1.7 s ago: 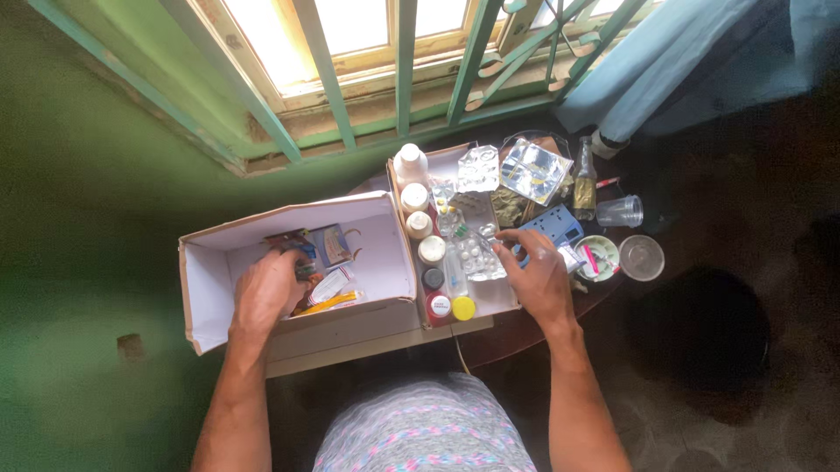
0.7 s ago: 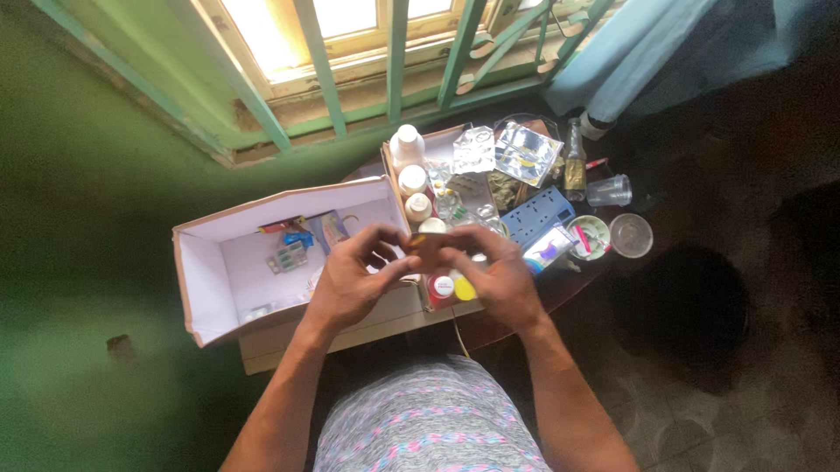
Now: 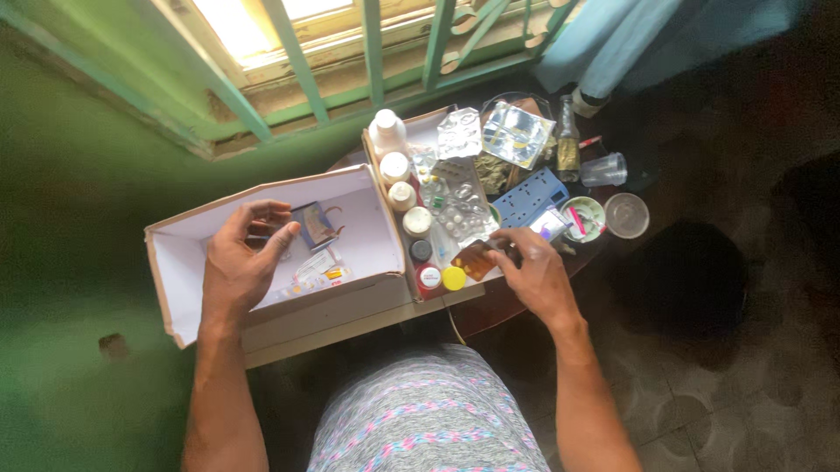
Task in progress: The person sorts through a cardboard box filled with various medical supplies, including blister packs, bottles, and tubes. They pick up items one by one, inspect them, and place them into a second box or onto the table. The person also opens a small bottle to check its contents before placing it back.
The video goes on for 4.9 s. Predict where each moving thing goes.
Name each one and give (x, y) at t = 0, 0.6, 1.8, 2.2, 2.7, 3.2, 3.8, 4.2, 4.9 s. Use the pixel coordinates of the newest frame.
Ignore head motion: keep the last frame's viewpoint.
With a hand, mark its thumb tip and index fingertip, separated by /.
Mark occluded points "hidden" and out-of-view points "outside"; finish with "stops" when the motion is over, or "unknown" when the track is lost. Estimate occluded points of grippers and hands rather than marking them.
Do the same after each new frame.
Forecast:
small blue blister pack: hidden hidden (288, 244) (364, 235) (450, 234) (473, 220) hidden hidden hidden
clear blister pack of green capsules: hidden hidden (275, 246) (340, 240) (433, 246) (430, 241) (442, 240) (472, 219) (459, 225)
left hand: (298, 229)/(285, 211) (314, 244)/(310, 208) (285, 255)/(273, 235) (358, 247)/(347, 231) (437, 257)/(433, 232) (431, 256)/(425, 233) (438, 257)/(440, 223) (397, 231)/(390, 194) (267, 247)/(257, 222)
right hand: (493, 254)/(497, 237) (475, 234)/(478, 216) (487, 240)/(487, 225) (454, 250)/(453, 230) (471, 233)/(464, 229) (492, 215)/(494, 212) (461, 244)/(459, 230) (482, 220)/(485, 212) (478, 218)/(483, 207)

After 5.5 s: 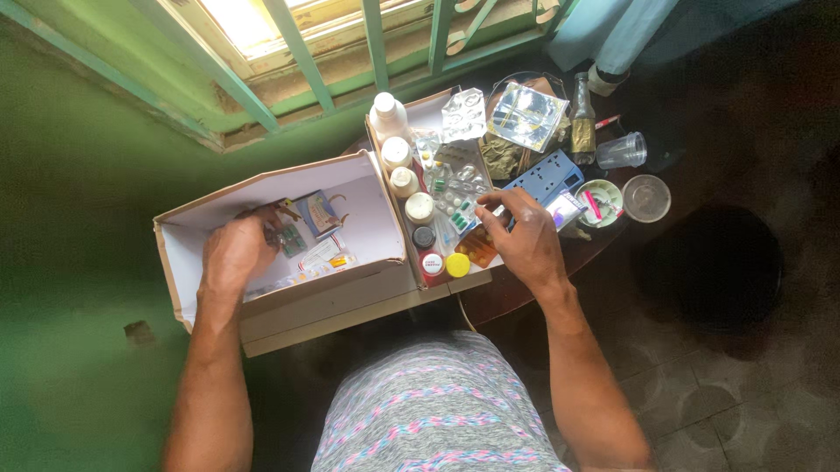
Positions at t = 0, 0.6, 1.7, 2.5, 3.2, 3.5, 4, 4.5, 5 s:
small grey square blister pack: (290, 237) (253, 234) (329, 233) (489, 245) (492, 257) stops
large silver blister pack: (322, 256) (322, 256) (322, 256) (322, 256) (322, 256) (313, 265) (308, 271) (297, 261) (382, 263)
small clear packet: hidden hidden hidden hidden (328, 254) (334, 259) (338, 260) (331, 234) (430, 235)
left hand: (276, 244)/(279, 222) (275, 239)/(270, 234) (347, 234)/(341, 219) (373, 214)/(369, 191) (314, 266)/(306, 251) (326, 264)/(312, 260) (321, 259)/(324, 251) (308, 233)/(308, 225) (394, 234)/(391, 223)
right hand: (478, 213)/(482, 201) (478, 209)/(482, 199) (488, 220)/(485, 207) (490, 248)/(488, 235) (477, 232)/(477, 216) (478, 233)/(477, 220) (479, 235)/(478, 220) (473, 236)/(472, 221) (430, 242)/(426, 220)

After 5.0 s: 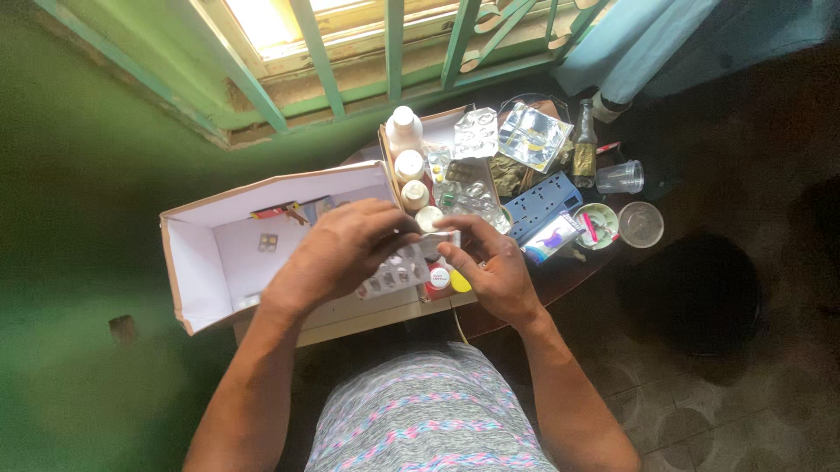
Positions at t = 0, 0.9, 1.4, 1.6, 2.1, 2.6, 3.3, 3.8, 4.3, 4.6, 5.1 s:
large silver blister pack: (394, 270) (454, 116) (442, 124) (445, 133) stops
small clear packet: (441, 244) (477, 235) (471, 229) (470, 229) (457, 221) stops
small blue medicine box: (319, 210) (319, 210) (319, 210) (319, 210) (319, 210) (319, 210) (319, 210) (319, 210) (319, 210) (334, 223) (332, 217)
dark red and yellow medicine strip: (274, 211) (274, 211) (274, 211) (274, 211) (273, 213) (271, 214) (289, 219) stops
left hand: (408, 242)/(406, 231) (455, 81)/(461, 78) (432, 92)/(437, 90) (420, 93)/(426, 89) (282, 222)/(278, 209) (279, 241)/(272, 217) (294, 229)/(277, 226) (304, 242)/(285, 231) (332, 248)/(317, 225) stops
right hand: (442, 251)/(439, 229) (488, 227)/(492, 214) (490, 221)/(492, 209) (479, 219)/(482, 206) (467, 210)/(471, 196) (442, 213)/(443, 202) (503, 220)/(504, 209) (515, 218)/(515, 207) (512, 223)/(510, 211) (510, 236)/(510, 223) (481, 260)/(484, 246)

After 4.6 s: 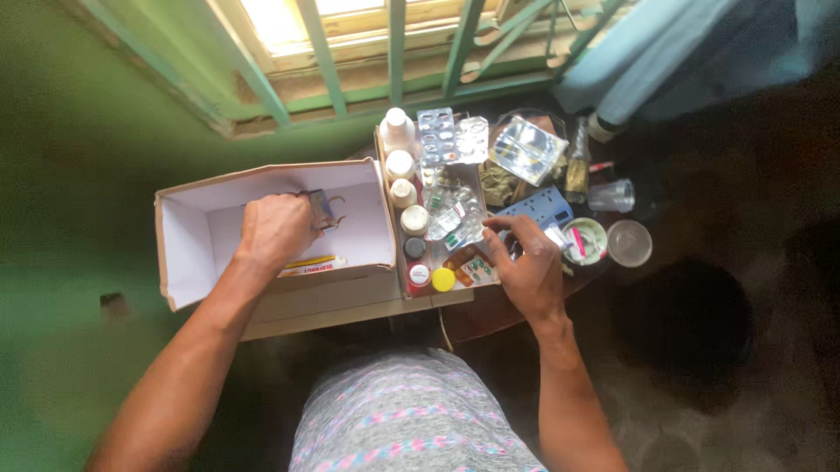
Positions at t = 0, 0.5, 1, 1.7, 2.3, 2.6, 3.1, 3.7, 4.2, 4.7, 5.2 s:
small blue medicine box: (319, 210) (318, 204) (316, 211) (320, 232) (332, 244) (326, 241) (321, 240) (323, 241) (324, 245) (335, 252) (440, 202)
left hand: (317, 233)/(299, 218) (319, 231)/(297, 213) (323, 236)/(297, 202) (331, 268)/(298, 201) (336, 278)/(323, 212) (330, 273)/(319, 211) (333, 273)/(313, 213) (337, 273)/(311, 216) (336, 280)/(316, 224) (331, 287)/(321, 224) (261, 218)/(268, 196)
right hand: (486, 232)/(488, 220) (454, 252)/(459, 240) (386, 247)/(393, 231) (346, 242)/(346, 226) (354, 250)/(347, 233) (346, 251)/(344, 232) (345, 250)/(344, 233) (345, 255)/(353, 238) (341, 260)/(349, 236) (329, 281)/(338, 219) (426, 215)/(443, 184)

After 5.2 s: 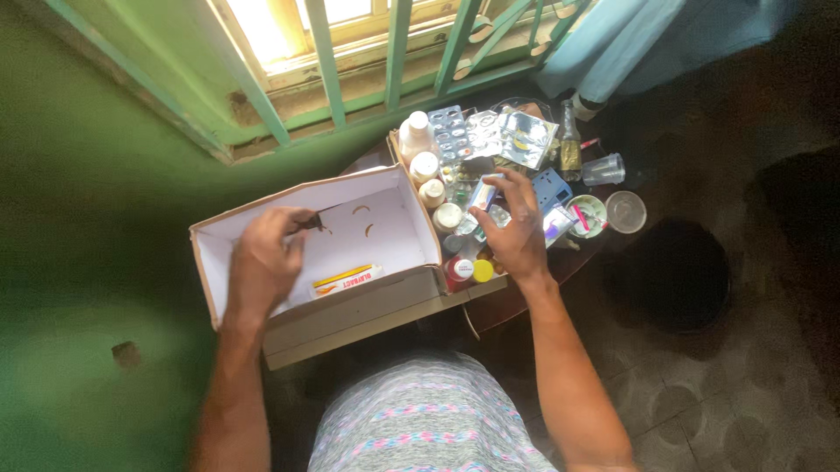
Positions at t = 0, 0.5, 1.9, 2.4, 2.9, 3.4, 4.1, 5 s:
small blue medicine box: (483, 197) (483, 214) hidden (480, 213) stops
dark red and yellow medicine strip: (310, 220) (304, 226) (430, 213) (512, 186) hidden hidden hidden hidden
cardboard box with white interior: (315, 245) (315, 245) (315, 245) (315, 245) (315, 245) (313, 242) (296, 246) (320, 242)
left hand: (308, 237)/(311, 214) (289, 254)/(289, 231) (432, 229)/(429, 206) (468, 191)/(487, 163) (409, 198)/(409, 174) (243, 252)/(213, 227) (184, 279)/(170, 253) (207, 265)/(189, 239)
right hand: (472, 212)/(486, 179) (470, 223)/(479, 198) (472, 224)/(470, 201) (504, 209)/(505, 194) (492, 212)/(496, 196) (376, 256)/(371, 237) (383, 267)/(375, 250) (284, 273)/(280, 264)

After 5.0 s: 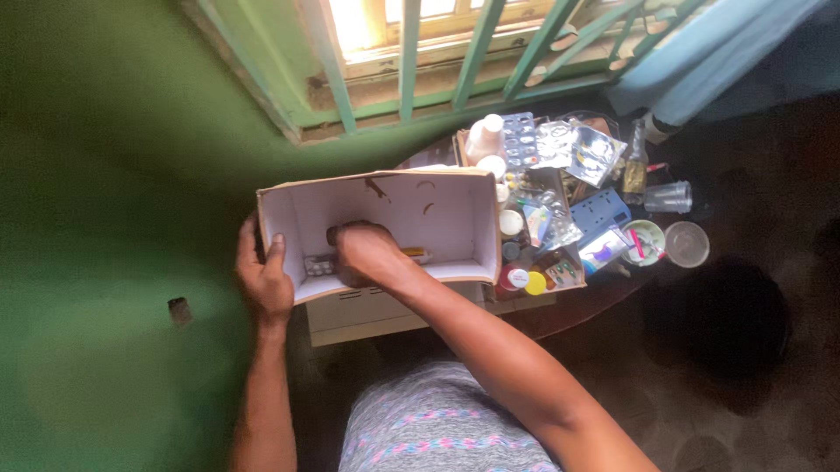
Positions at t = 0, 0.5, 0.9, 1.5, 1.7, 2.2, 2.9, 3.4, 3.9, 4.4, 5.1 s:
cardboard box with white interior: (381, 233) (384, 229) (384, 218) (404, 226) stops
small silver blister pack of round pills: (319, 266) (324, 256) (398, 224) (498, 226) (524, 219) (592, 217) (563, 226) stops
long grey blister strip: hidden hidden (407, 234) (466, 224) (473, 225) (460, 226) (484, 234) (519, 228) (573, 209) (554, 212) (554, 212)
left hand: (277, 237)/(265, 209) (282, 232)/(270, 203) (307, 215)/(296, 192) (441, 222)/(443, 218) (443, 221)/(445, 216) (432, 220)/(436, 216) (457, 231)/(458, 224) (481, 241)/(481, 231) (443, 229)/(441, 216) (432, 235)/(428, 223) (405, 222)/(397, 206)
right hand: (341, 258)/(338, 248) (336, 257)/(337, 248) (410, 227)/(408, 221) (497, 233)/(489, 219) (524, 231)/(519, 216) (589, 225)/(595, 211) (568, 230)/(571, 215) (542, 249)/(540, 236) (583, 230)/(589, 218) (583, 231)/(591, 219) (593, 229)/(589, 234)

